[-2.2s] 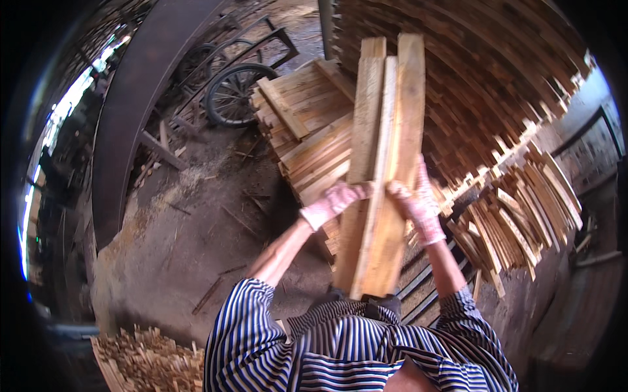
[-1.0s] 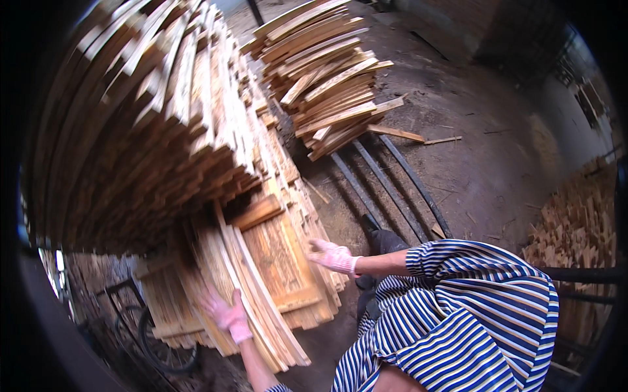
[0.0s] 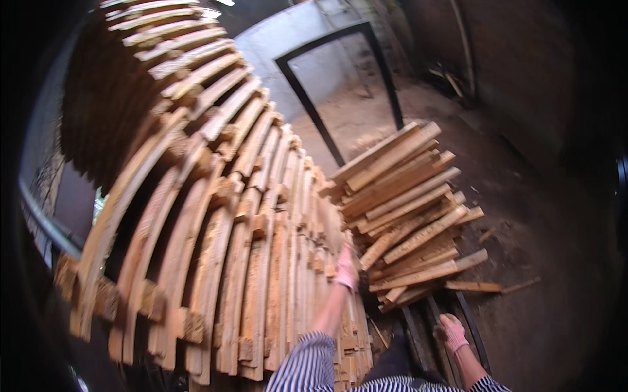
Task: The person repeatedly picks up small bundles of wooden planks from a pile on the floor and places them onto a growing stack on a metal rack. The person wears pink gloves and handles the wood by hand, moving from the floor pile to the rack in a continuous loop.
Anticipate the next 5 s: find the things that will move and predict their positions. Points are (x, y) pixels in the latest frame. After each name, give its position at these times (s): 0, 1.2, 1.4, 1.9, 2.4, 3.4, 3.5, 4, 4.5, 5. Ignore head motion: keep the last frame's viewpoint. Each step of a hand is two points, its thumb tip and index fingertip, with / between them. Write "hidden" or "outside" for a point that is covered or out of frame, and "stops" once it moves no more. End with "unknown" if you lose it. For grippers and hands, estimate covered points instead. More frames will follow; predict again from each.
bundle of wooden planks: (392, 162) (389, 161) (405, 179) (428, 197) (432, 227) (353, 356) (324, 380) outside outside (55, 279)
left hand: (340, 245)/(345, 242) (352, 225)/(353, 225) (375, 217)/(365, 222) (420, 240)/(401, 219) (420, 282)/(415, 265) (398, 391)/(384, 376) outside/(365, 391) outside outside unknown
right hand: (442, 317)/(444, 314) (404, 194)/(422, 198) (421, 207)/(435, 215) (439, 233)/(435, 230) (438, 259)/(437, 253) (398, 381)/(392, 335) outside/(371, 352) outside outside (53, 254)/(54, 228)

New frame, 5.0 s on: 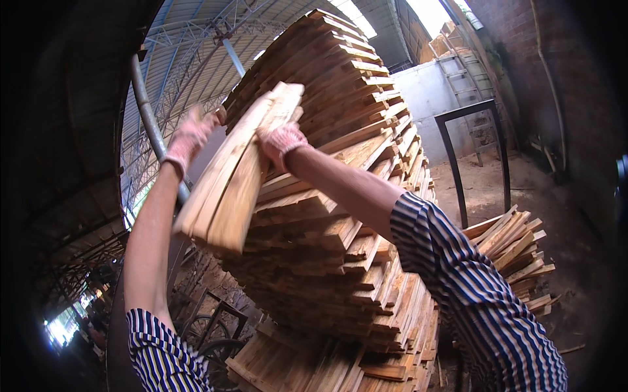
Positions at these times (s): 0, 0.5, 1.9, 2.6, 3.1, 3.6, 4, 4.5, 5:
bundle of wooden planks: (498, 226) (498, 226) (498, 226) (508, 241) (514, 285) (492, 287) (396, 331) (324, 387) outside
left hand: (199, 113)/(208, 104) (282, 217)/(267, 192) (456, 248)/(450, 255) (496, 266)/(490, 273) (496, 298)/(500, 304) (473, 332)/(483, 325) (401, 391)/(400, 377) outside outside
right hand: (256, 149)/(263, 136) (331, 132)/(327, 121) (486, 265)/(494, 273) (505, 264)/(507, 269) (496, 318)/(508, 320) (482, 336)/(494, 314) (409, 389)/(413, 357) outside/(359, 382) outside

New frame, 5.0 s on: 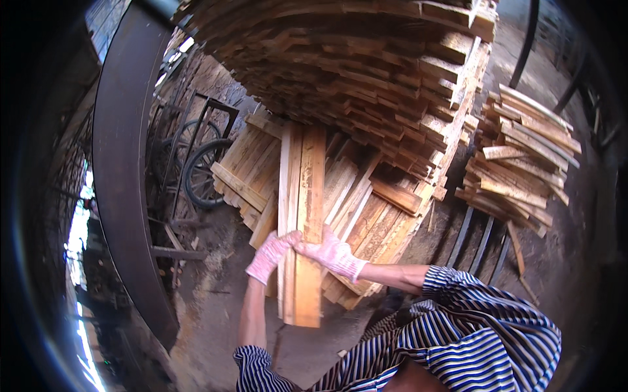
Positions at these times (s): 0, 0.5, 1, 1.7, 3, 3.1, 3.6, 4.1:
bundle of wooden planks: (302, 223) (337, 211) (337, 211) hidden hidden hidden hidden hidden
bundle of wooden planks: hidden hidden (533, 165) (533, 165) (529, 188) (530, 192) (521, 244) (537, 228)
left hand: (296, 234)/(292, 228) (296, 204)/(275, 188) (463, 230)/(457, 205) (515, 124)/(505, 132) (518, 170)/(506, 177) (522, 178)/(513, 186) (534, 226)/(528, 238) (533, 257)/(533, 251)
right hand: (293, 246)/(313, 224) (354, 246)/(353, 226) (476, 239)/(476, 241) (535, 169)/(538, 187) (530, 179)/(532, 187) (530, 185)/(532, 194) (544, 232)/(536, 232) (538, 275)/(544, 252)

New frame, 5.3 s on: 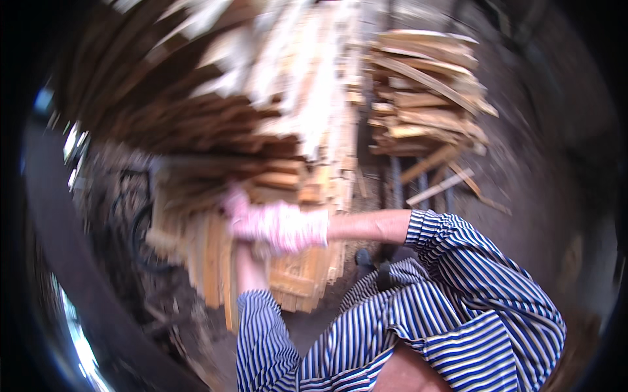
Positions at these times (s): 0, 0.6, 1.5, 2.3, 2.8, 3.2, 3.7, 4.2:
bundle of wooden planks: (440, 71) (440, 71) (417, 82) (419, 53) (422, 69) (429, 75) (428, 92) (437, 109)
left hand: (216, 196)/(213, 202) (386, 194)/(361, 170) (409, 96)/(410, 91) (380, 41)/(370, 49) (410, 75)/(393, 77) (421, 84)/(411, 80) (412, 96)/(407, 104) (421, 112)/(420, 119)
right hand: (254, 258)/(225, 238) (413, 220)/(417, 212) (420, 120)/(420, 131) (404, 58)/(417, 80) (425, 111)/(423, 110) (427, 101)/(422, 104) (423, 122)/(420, 123) (441, 137)/(429, 141)

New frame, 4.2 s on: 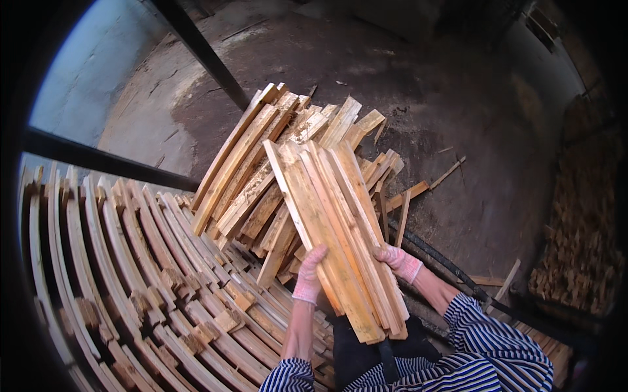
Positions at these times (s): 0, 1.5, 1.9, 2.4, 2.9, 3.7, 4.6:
bundle of wooden planks: (339, 240) hidden hidden outside stops
small bundle of wooden planks: (402, 220) (402, 220) (402, 220) (402, 220) (402, 220) (406, 242) (432, 252)
left hand: (321, 251)/(327, 247) outside outside outside (377, 349)/(361, 340) (386, 223)/(380, 223) (416, 241)/(405, 226)
right hand: (374, 255)/(359, 250) outside outside outside (406, 308)/(407, 296) (405, 256)/(406, 246) (422, 275)/(424, 267)

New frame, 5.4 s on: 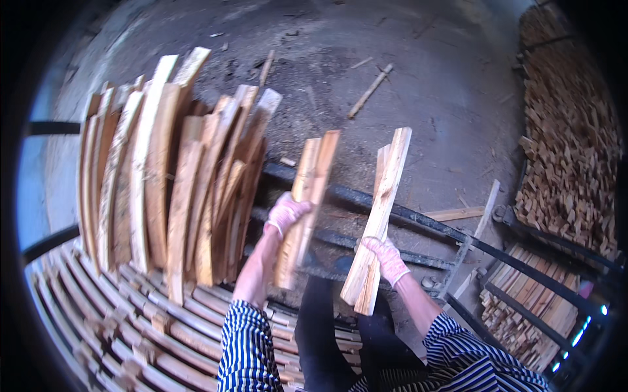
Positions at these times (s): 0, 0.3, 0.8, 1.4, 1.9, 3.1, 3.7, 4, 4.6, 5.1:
small bundle of wooden planks: (378, 220) (335, 262) outside hidden outside hidden hidden hidden hidden hidden
bundle of wooden planks: (132, 167) (132, 167) (132, 167) (132, 167) (132, 167) (135, 176) (160, 180) (180, 173) (177, 179) (237, 268)
left hand: (308, 202)/(296, 195) (348, 288)/(330, 260) outside outside unknown
right hand: (364, 242)/(362, 240) (346, 304)/(350, 260) outside unknown

